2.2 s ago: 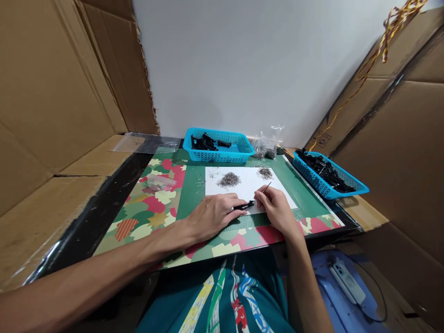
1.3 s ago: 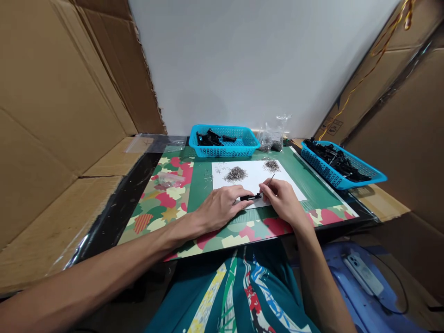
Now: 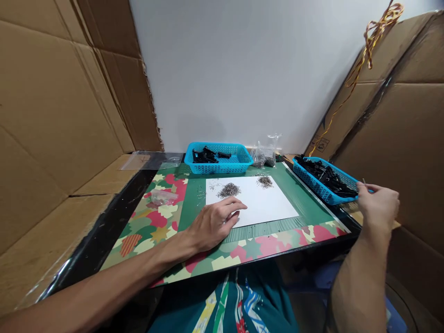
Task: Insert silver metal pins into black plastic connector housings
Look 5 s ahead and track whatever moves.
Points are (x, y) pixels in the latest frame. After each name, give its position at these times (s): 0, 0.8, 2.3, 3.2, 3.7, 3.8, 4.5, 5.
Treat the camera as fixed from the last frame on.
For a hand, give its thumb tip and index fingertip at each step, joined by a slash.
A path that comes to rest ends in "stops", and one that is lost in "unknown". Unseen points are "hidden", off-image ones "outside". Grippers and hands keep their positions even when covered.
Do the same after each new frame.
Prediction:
black plastic connector housing: hidden hidden hidden hidden (207, 146) (216, 151) (251, 193) (251, 194)
thin metal rod tool: (365, 184) hidden hidden hidden hidden hidden (262, 181) (260, 183)
right hand: (356, 179)/(350, 184) (259, 181)/(263, 185) (249, 178)/(252, 188) (249, 181)/(249, 189) (250, 177)/(251, 185) (252, 175)/(252, 184) (254, 190)/(262, 194) (253, 192)/(263, 195)

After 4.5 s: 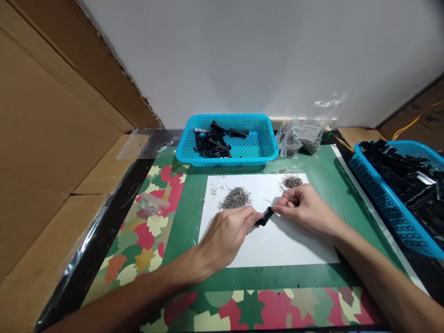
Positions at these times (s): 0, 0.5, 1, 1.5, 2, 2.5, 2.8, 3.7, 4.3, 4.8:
black plastic connector housing: (264, 217) (265, 220) (264, 219) (267, 221) (266, 221) (266, 223) (264, 227) (265, 219) stops
thin metal rod tool: (286, 194) (283, 197) (271, 205) (271, 205) (270, 206) (270, 207) hidden hidden (291, 190) (286, 191)
left hand: (258, 214)/(253, 231) (263, 217)/(257, 232) (262, 214)/(258, 230) (265, 220)/(259, 232) (263, 218)/(258, 232) (260, 215)/(257, 230) (258, 216)/(255, 230) (262, 228)/(267, 221) stops
right hand: (271, 210)/(282, 216) (269, 213)/(284, 216) (271, 210)/(282, 215) (275, 213)/(284, 217) (273, 211)/(286, 219) (271, 212)/(276, 211) (270, 239)/(268, 224) (277, 205)/(272, 203) (280, 187)/(279, 204) (277, 197)/(280, 197)

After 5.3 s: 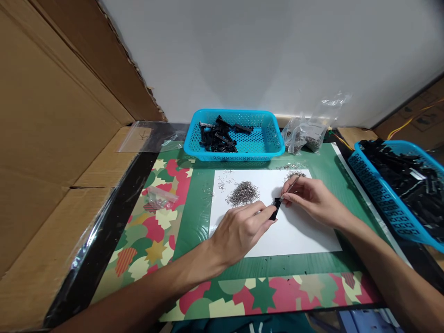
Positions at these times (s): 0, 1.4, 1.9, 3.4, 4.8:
black plastic connector housing: (275, 209) (310, 260) (298, 244) (246, 181) (262, 190)
thin metal rod tool: (292, 184) hidden (264, 188) (276, 186) (288, 203)
left hand: (272, 220)/(277, 211) (292, 277)/(310, 279) (276, 252)/(294, 264) (252, 193)/(251, 201) (271, 212)/(264, 210)
right hand: (283, 193)/(284, 196) (271, 191)/(266, 197) (259, 192)/(260, 196) (259, 197)/(259, 199) (267, 210)/(264, 210)

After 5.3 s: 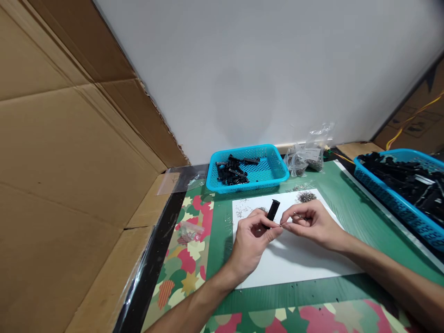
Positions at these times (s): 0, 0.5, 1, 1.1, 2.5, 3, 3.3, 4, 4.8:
black plastic connector housing: (272, 212) (271, 211) (275, 214) (275, 214) (279, 210) (283, 216) (285, 222) (281, 234) (282, 236)
thin metal rod tool: (301, 218) (298, 231) (294, 241) (294, 240) (295, 233) (292, 225) (291, 221) (289, 211) (290, 216)
left hand: (285, 228)/(280, 230) (279, 224)/(266, 212) (283, 228)/(271, 212) (283, 228)/(272, 214) (276, 219)/(280, 215) (281, 225)/(275, 218) (280, 229)/(279, 223) (282, 239)/(283, 237) (283, 239)/(284, 241)
right hand: (283, 225)/(283, 228) (290, 220)/(285, 224) (290, 225)/(285, 231) (292, 225)/(285, 231) (288, 225)/(279, 221) (289, 218)/(282, 221) (298, 207)/(282, 203) (280, 219)/(285, 233) (282, 225)/(283, 234)

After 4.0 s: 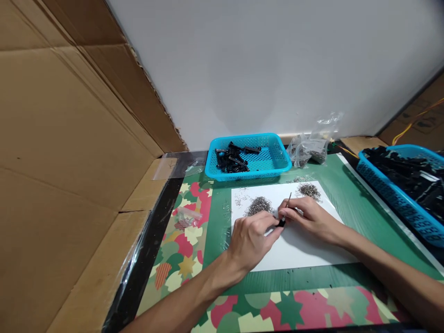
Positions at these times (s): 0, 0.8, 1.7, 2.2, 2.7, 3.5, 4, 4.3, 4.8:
black plastic connector housing: (279, 223) (280, 225) (277, 221) (279, 202) hidden hidden hidden hidden hidden
black plastic connector housing: hidden hidden hidden hidden hidden (250, 151) (245, 157) (259, 192) (279, 204)
thin metal rod tool: (289, 201) (289, 206) (288, 205) (372, 182) outside hidden hidden hidden (313, 180)
left hand: (279, 228)/(280, 226) (280, 228)/(281, 230) (276, 227)/(280, 226) (270, 208)/(273, 200) (258, 214)/(273, 211) (260, 221)/(272, 227) (252, 204)/(245, 187) (262, 203)/(260, 195) (269, 197)/(271, 198)
right hand: (279, 208)/(282, 223) (280, 214)/(281, 223) (282, 213)/(282, 225) (288, 194)/(285, 202) (442, 147)/outside (250, 155)/(249, 149) (241, 158)/(246, 157) (260, 196)/(263, 192) (305, 181)/(308, 184)

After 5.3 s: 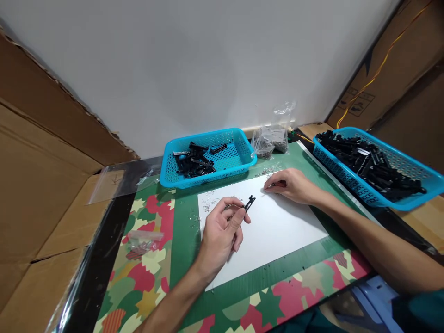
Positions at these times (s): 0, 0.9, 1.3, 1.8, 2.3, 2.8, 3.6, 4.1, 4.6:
black plastic connector housing: (248, 204) (247, 205) (246, 205) (244, 203) (243, 200) (243, 203) (256, 214) stops
thin metal rod tool: (266, 191) hidden hidden hidden (262, 199) (259, 205) hidden hidden hidden
left hand: (247, 207)/(243, 208) (251, 213)/(249, 211) (257, 219)/(249, 207) (251, 213)/(248, 206) (248, 210)/(248, 209) (249, 211)/(250, 215) (257, 219)/(260, 210) (259, 221)/(264, 211) (260, 222)/(265, 210)
right hand: (267, 188)/(264, 191) (268, 185)/(269, 187) (269, 187)/(268, 190) (268, 185)/(270, 188) (255, 205)/(260, 208) (250, 209)/(252, 212) (266, 202)/(272, 206) stops

